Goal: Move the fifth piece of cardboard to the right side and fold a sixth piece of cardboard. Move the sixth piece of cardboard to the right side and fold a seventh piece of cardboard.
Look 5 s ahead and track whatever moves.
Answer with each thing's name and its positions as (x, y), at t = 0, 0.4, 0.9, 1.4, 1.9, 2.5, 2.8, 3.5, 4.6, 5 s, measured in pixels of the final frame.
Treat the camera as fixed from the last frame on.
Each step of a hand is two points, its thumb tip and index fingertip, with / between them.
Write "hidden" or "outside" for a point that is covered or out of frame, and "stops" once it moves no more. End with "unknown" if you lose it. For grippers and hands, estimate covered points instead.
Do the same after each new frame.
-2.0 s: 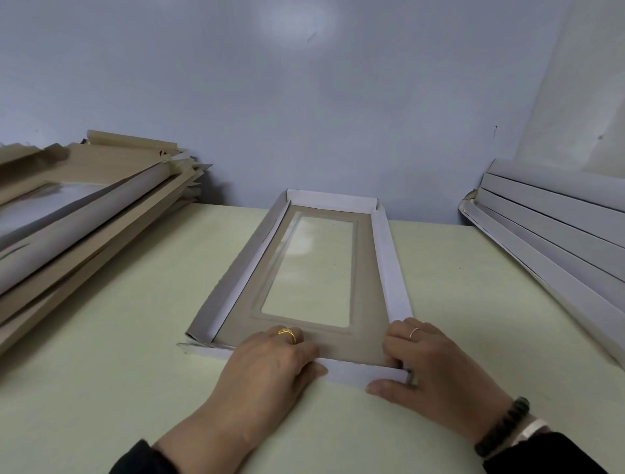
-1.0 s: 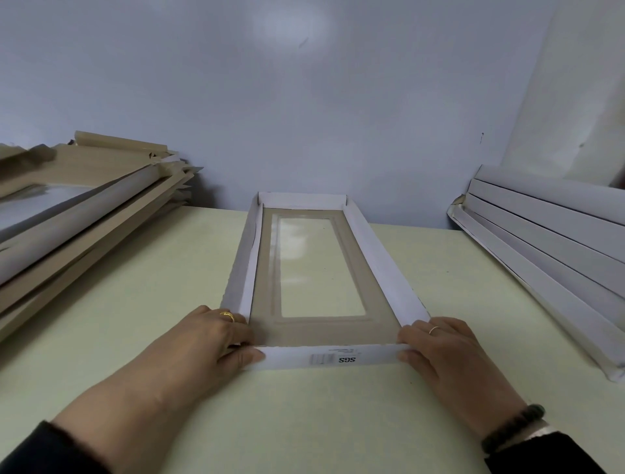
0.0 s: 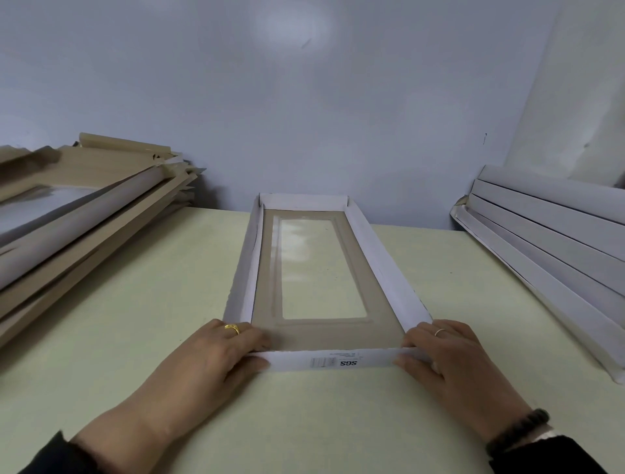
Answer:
folded white cardboard box lid with window: (316, 269) (317, 269) (320, 267) (361, 265) (436, 234) (527, 196) (574, 177) stops
left hand: (267, 358)/(262, 366) (253, 354)/(231, 367) (262, 347)/(251, 361) (313, 375)/(330, 328) unknown
right hand: (400, 359)/(414, 363) (399, 350)/(434, 362) (387, 358)/(385, 336) (370, 340)/(385, 346) unknown

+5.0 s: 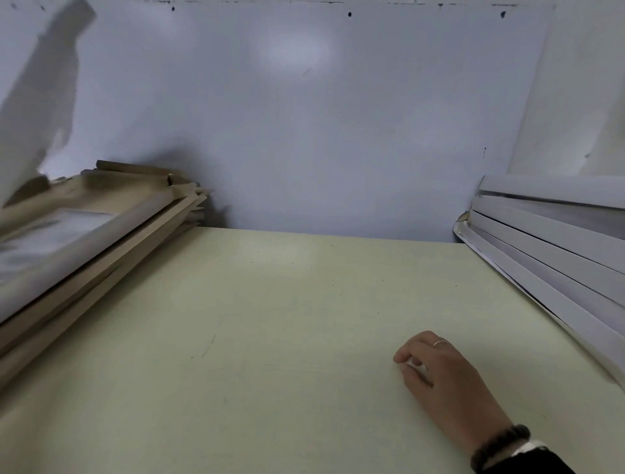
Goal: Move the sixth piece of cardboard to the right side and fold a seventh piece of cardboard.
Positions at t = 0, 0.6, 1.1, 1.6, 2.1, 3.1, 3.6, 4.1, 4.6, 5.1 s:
brown and white cardboard sheet with window: hidden (297, 251) (326, 295) (307, 293) (311, 302) (310, 310) stops

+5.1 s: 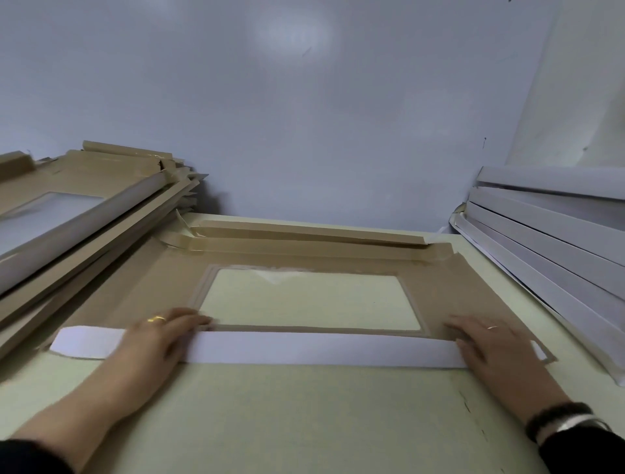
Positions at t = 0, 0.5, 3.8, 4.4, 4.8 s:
brown and white cardboard sheet with window: (309, 300) (306, 298) (295, 302) (318, 292) (318, 291)
left hand: (180, 335)/(208, 319) (267, 337)/(272, 302) (321, 420)/(313, 393) (259, 372)/(295, 337) (263, 397)/(287, 387)
right hand: (459, 341)/(441, 320) (349, 350)/(334, 318) (409, 376)/(406, 379) (376, 360)/(372, 373) (352, 409)/(328, 382)

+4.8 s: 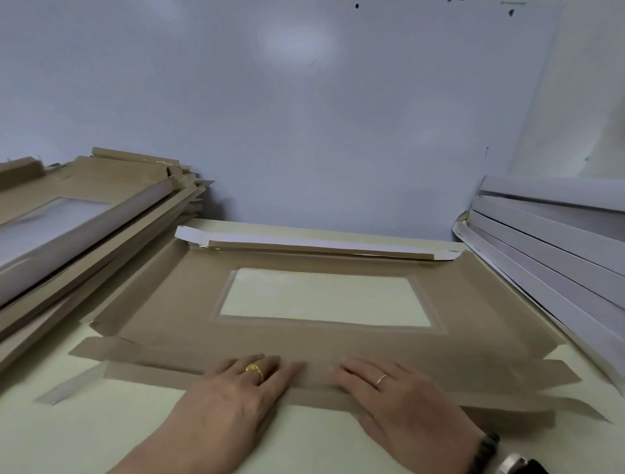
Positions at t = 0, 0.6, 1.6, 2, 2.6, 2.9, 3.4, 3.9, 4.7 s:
brown and white cardboard sheet with window: (324, 298) (324, 298) (315, 301) (315, 301) (315, 303) (314, 305) (314, 306) (315, 307) (332, 299)
left hand: (271, 403)/(294, 394) (136, 407)/(171, 367) (182, 371)/(249, 337) (272, 381)/(284, 341) (179, 368)/(183, 365) (162, 343)/(139, 368) (169, 334)/(179, 323) (289, 356)/(289, 316) (222, 355)/(221, 311)
right hand: (358, 416)/(334, 389) (465, 431)/(443, 392) (418, 375)/(376, 352) (356, 387)/(337, 348) (465, 369)/(466, 378) (469, 355)/(505, 380) (452, 343)/(451, 319) (353, 361)/(341, 323) (444, 357)/(459, 377)

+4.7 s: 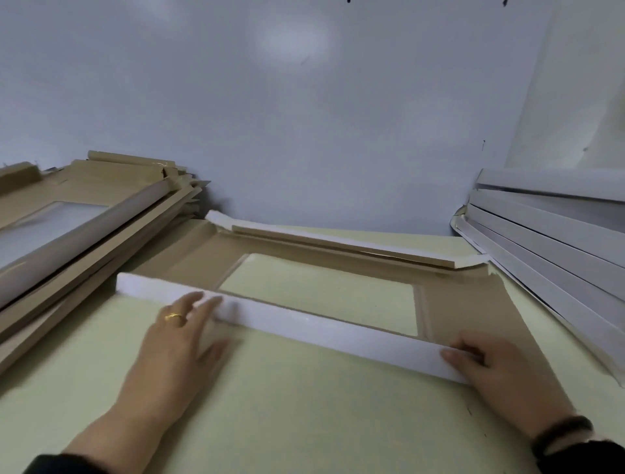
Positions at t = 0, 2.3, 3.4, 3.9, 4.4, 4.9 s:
brown and white cardboard sheet with window: (327, 296) (307, 286) stops
left hand: (219, 355)/(217, 310) (221, 465)/(255, 412) (312, 467)/(312, 422) (266, 378)/(275, 389) (301, 383)/(291, 319) (301, 363)/(300, 346)
right hand: (441, 352)/(456, 372) (397, 465)/(385, 462) (352, 450)/(346, 413) (373, 364)/(369, 377) (332, 377)/(323, 337) (345, 387)/(348, 354)

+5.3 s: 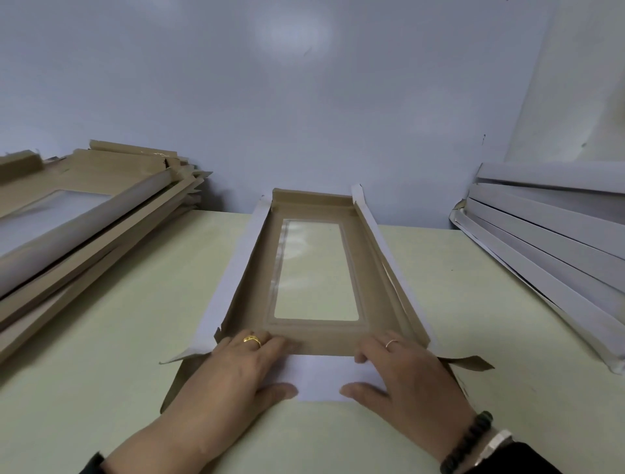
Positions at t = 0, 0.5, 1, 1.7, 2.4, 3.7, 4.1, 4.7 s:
left hand: (306, 376)/(311, 333) (214, 273)/(228, 291) (184, 385)/(202, 361) (220, 346)/(229, 370) (217, 347)/(220, 375) (224, 396)/(242, 343) (232, 345)/(218, 351) (248, 373)/(253, 360)
right hand: (335, 388)/(359, 377) (349, 418)/(366, 389) (330, 442)/(311, 413) (362, 382)/(357, 380) (451, 389)/(429, 387) (421, 385)/(394, 372) (404, 351)/(399, 334) (397, 381)/(391, 363)

